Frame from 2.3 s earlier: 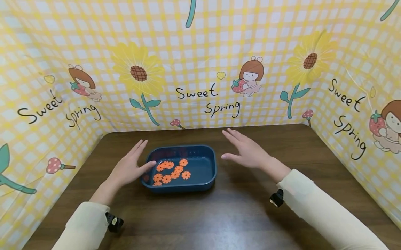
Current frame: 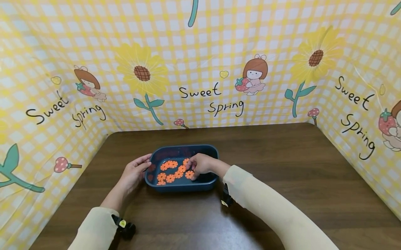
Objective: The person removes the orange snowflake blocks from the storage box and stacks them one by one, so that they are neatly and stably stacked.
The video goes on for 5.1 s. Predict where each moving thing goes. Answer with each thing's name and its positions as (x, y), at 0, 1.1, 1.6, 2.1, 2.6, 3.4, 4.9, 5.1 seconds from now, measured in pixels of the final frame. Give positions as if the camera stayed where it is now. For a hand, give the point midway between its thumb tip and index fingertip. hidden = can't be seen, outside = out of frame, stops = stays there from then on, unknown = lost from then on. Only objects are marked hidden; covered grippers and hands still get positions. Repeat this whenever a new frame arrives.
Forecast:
orange snowflake block: (190, 175) (190, 175) (190, 175) (189, 175) (188, 172) (192, 154) (236, 141) (240, 141)
right hand: (183, 173) (183, 174) (184, 174) (183, 174) (181, 171) (186, 154) (229, 141) (232, 141)

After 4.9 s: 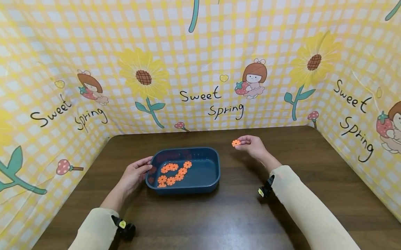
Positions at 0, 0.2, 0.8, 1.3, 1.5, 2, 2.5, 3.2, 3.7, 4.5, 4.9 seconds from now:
orange snowflake block: (236, 144) (240, 144) (245, 147) (244, 150) stops
right hand: (229, 143) (233, 144) (238, 147) (237, 150) (237, 151) (237, 152) (237, 152) (229, 146) (203, 144) (178, 161) (177, 167)

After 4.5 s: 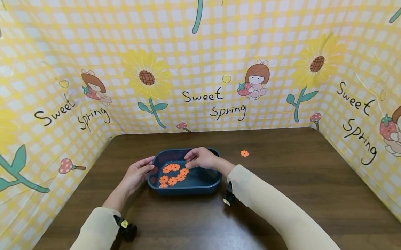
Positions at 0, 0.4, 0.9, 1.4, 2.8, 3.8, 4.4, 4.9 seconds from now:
orange snowflake block: (184, 172) (184, 172) (184, 172) (184, 172) (183, 166) (197, 151) (222, 141) (235, 142)
right hand: (180, 161) (178, 167) (178, 169) (177, 170) (176, 166) (190, 152) (214, 143) (227, 143)

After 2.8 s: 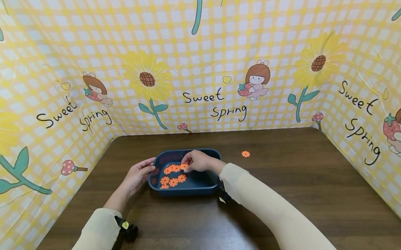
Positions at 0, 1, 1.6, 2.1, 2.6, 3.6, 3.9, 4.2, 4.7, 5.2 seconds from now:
orange snowflake block: (184, 167) (198, 152) (223, 142) (236, 143) (243, 146) (246, 151) stops
right hand: (177, 167) (190, 153) (215, 143) (228, 144) (235, 146) (238, 152) stops

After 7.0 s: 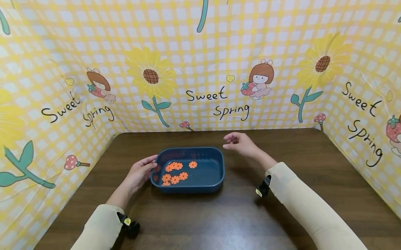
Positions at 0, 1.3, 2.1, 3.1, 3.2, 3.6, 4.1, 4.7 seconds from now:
right hand: (217, 142) (185, 157) (185, 164) (184, 168) stops

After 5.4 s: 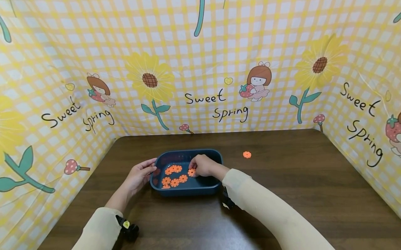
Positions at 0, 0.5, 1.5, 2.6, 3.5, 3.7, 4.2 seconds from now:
orange snowflake block: (192, 172) (192, 172) (191, 167) (206, 150) (229, 144) (234, 145) (244, 146)
right hand: (185, 172) (184, 172) (183, 165) (200, 149) (222, 145) (227, 145) (236, 147)

